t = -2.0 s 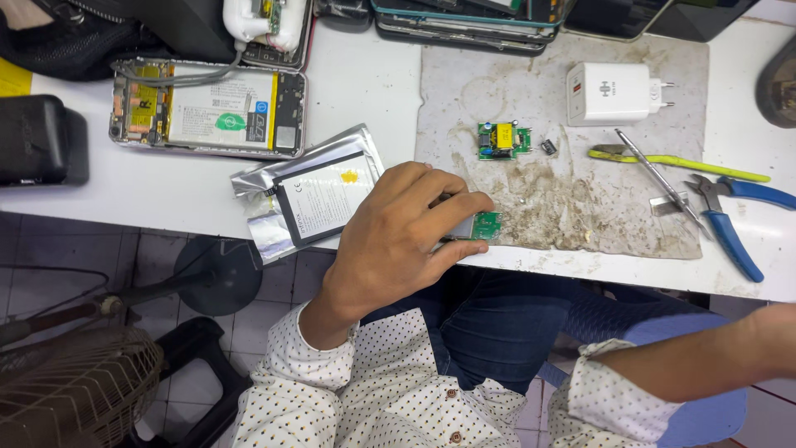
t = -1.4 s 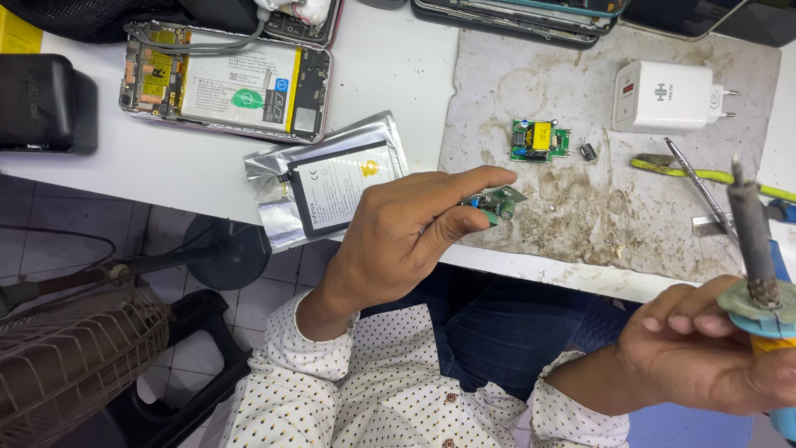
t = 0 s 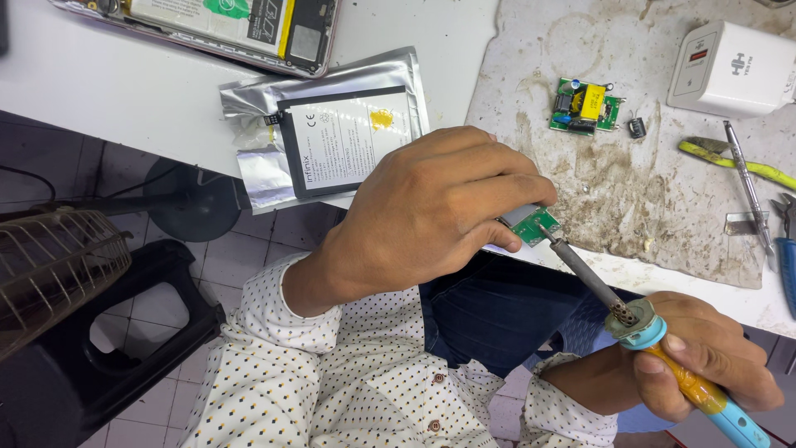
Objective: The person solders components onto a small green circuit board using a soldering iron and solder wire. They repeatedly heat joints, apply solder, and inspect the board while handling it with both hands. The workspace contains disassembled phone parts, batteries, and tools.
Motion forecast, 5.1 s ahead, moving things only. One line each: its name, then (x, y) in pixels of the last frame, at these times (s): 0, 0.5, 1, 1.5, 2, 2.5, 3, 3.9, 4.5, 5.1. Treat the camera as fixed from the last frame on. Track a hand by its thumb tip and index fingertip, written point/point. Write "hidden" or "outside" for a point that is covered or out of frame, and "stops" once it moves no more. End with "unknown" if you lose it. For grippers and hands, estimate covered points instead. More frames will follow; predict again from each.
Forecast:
soldering iron with blue and yellow handle: (644, 331) (651, 330) (648, 330) (652, 329) (655, 332) (657, 332) (681, 247) outside outside outside
green circuit board with grey square pad: (529, 223) (524, 224) (521, 223) (522, 224) (523, 222) (523, 222) (553, 235) (601, 252) (635, 325) (618, 268)
left hand: (521, 247)/(545, 198) (514, 250)/(542, 198) (510, 253)/(540, 199) (513, 251)/(542, 198) (513, 251)/(543, 197) (514, 251)/(543, 196) (545, 284)/(577, 206) (603, 288)/(653, 236) (600, 348)/(683, 274) (593, 251)/(605, 234)
right hand: (651, 348)/(695, 341) (647, 343)/(679, 342) (651, 349)/(679, 350) (649, 348)/(681, 350) (645, 344)/(669, 344) (657, 351)/(686, 355) (591, 299)/(684, 282) (618, 291)/(771, 289) (660, 329)/outside outside

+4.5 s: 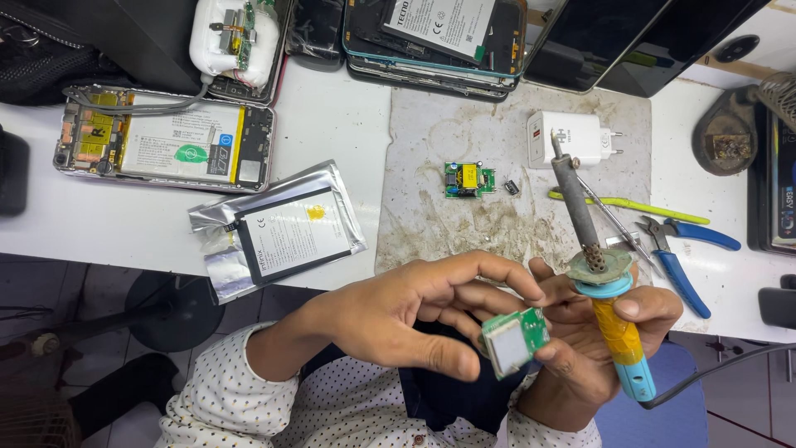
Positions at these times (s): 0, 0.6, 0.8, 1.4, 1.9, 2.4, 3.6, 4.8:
soldering iron with blue and yellow handle: (606, 284) (730, 273) outside outside outside outside outside (626, 339)
green circuit board with grey square pad: (514, 341) (499, 301) (487, 272) (488, 268) (483, 267) (480, 273) (480, 263) (482, 242)
small rectangular tray of brown flux: (728, 148) (728, 148) (728, 148) (728, 148) (728, 148) (736, 156) (557, 238) (557, 238)
small green capacitor: hidden (496, 295) (485, 265) (483, 255) (476, 254) (473, 258) hidden hidden
left hand: (475, 361)/(521, 295) (480, 291)/(482, 277) (474, 264)/(479, 252) (474, 258)/(473, 246) (468, 259)/(467, 247) (466, 262)/(464, 250) (458, 260)/(469, 253) (466, 268)/(476, 245)
right hand: (545, 342)/(624, 299) (719, 322)/(745, 297) outside outside (738, 184)/(742, 183) (747, 180)/(755, 147) outside/(785, 224) (644, 347)/(610, 364)

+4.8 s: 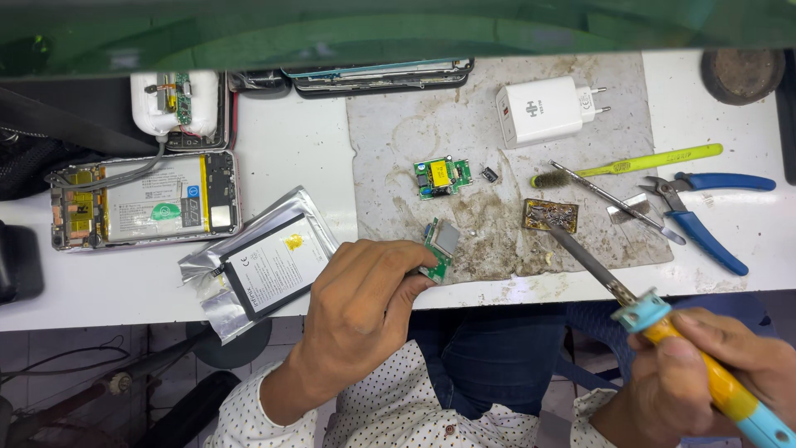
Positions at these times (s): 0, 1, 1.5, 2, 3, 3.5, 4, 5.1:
soldering iron with blue and yellow handle: (647, 315) (558, 355) (519, 347) (510, 351) (496, 346) (500, 351) (525, 352) outside
green circuit board with grey square pad: (438, 250) (430, 256) (428, 258) (424, 256) (420, 253) stops
left hand: (427, 279)/(426, 257) (396, 278)/(408, 258) (396, 278)/(401, 262) (382, 280)/(401, 264) (372, 294)/(389, 271) (376, 297)/(391, 269) (365, 293)/(384, 264) (375, 229)/(372, 207)
right hand: (682, 315)/(644, 335) (593, 337)/(559, 345) (565, 348)/(575, 329) (554, 353)/(568, 337) (530, 351)/(546, 333) (529, 354)/(544, 337) (544, 352)/(565, 340) outside

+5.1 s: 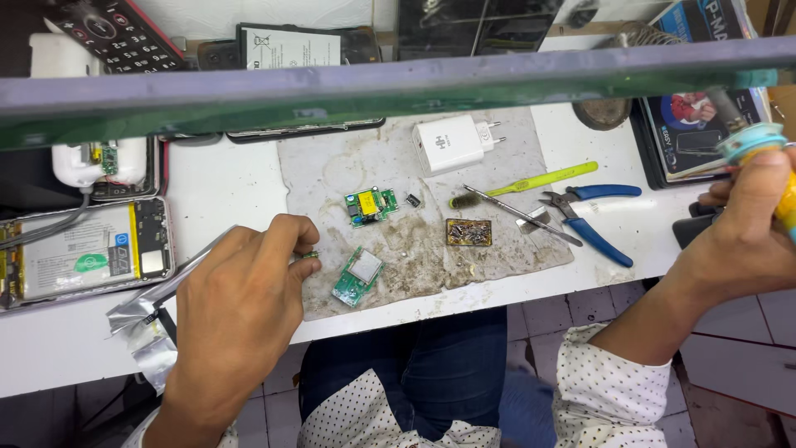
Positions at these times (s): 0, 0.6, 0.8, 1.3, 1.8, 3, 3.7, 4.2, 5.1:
green circuit board with yellow transformer: (371, 204) (371, 204) (371, 204) (370, 200) (377, 199) (403, 240) (416, 268) (429, 289) (412, 288)
small green capacitor: (308, 255) (311, 249) (369, 277) (397, 256) (420, 240) hidden (418, 239) stops
left hand: (309, 260)/(303, 239) (317, 256)/(305, 234) (356, 281)/(344, 262) (345, 235)/(343, 191) (373, 232)/(351, 187) (390, 287)/(370, 227) (398, 326)/(387, 256) (391, 338)/(416, 286) (388, 323)/(381, 294)
right hand: (759, 180)/(746, 168) (588, 221)/(578, 177) (429, 288)/(423, 247) (422, 249)/(426, 221) (422, 247)/(424, 226) (426, 248)/(430, 233) (424, 289)/(428, 240) (451, 279)/(435, 262) (411, 330)/(411, 250)

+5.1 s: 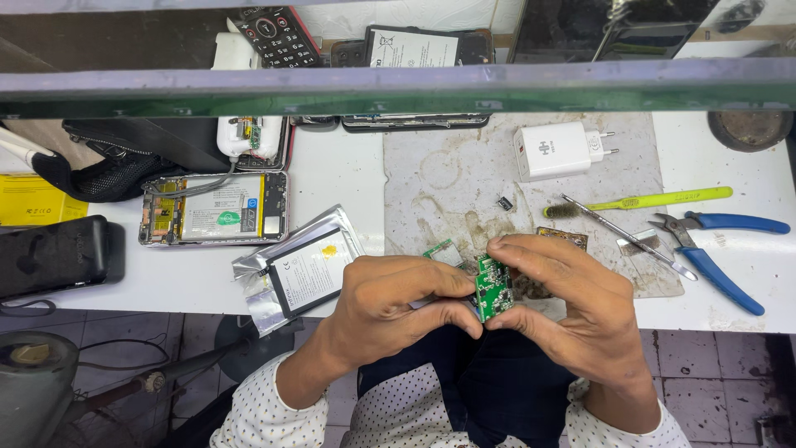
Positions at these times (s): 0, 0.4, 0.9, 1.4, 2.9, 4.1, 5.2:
soldering iron with blue and yellow handle: hidden hidden hidden hidden (567, 369) (546, 406) (543, 401)
green circuit board with yellow transformer: (493, 287) (490, 286) (457, 230) (495, 283) (465, 272) (475, 283) (476, 279)
left hand: (468, 313)/(466, 284) (461, 304)/(458, 297) (435, 255)/(438, 256) (476, 303)/(481, 303) (457, 297)/(458, 302) (459, 324)/(468, 319) (454, 331)/(468, 319)
right hand: (490, 324)/(501, 246) (492, 312)/(488, 253) (775, 216)/(763, 194) (795, 281)/(770, 263) (594, 377)/(602, 363) (548, 424)/(561, 408) (543, 417)/(556, 404)

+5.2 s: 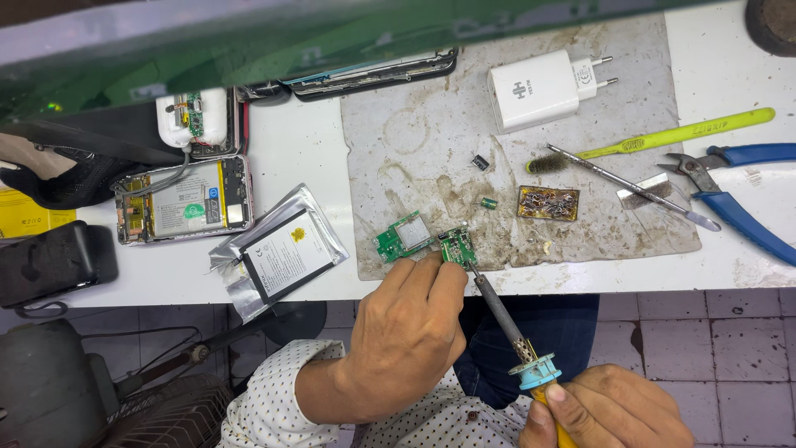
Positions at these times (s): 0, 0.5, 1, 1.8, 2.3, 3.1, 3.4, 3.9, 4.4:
soldering iron with blue and yellow handle: (540, 375) (539, 376) (541, 380) (544, 381) (548, 377) (560, 367) (559, 366) (552, 370) (550, 371)
left hand: (436, 305)/(447, 293) (438, 301)/(452, 287) (460, 290)/(455, 289) (465, 291)/(457, 288) (462, 290)/(455, 290) (454, 281)/(452, 268) (449, 270)/(449, 268) (455, 258)/(451, 254) (454, 260)/(447, 265)
right hand: (543, 389)/(551, 380) (541, 392)/(548, 381) (545, 397)/(544, 388) (526, 397)/(542, 397) (545, 390)/(562, 377) (571, 378)/(582, 367) (575, 375)/(584, 366) (561, 381)/(576, 372) (559, 383)/(575, 370)

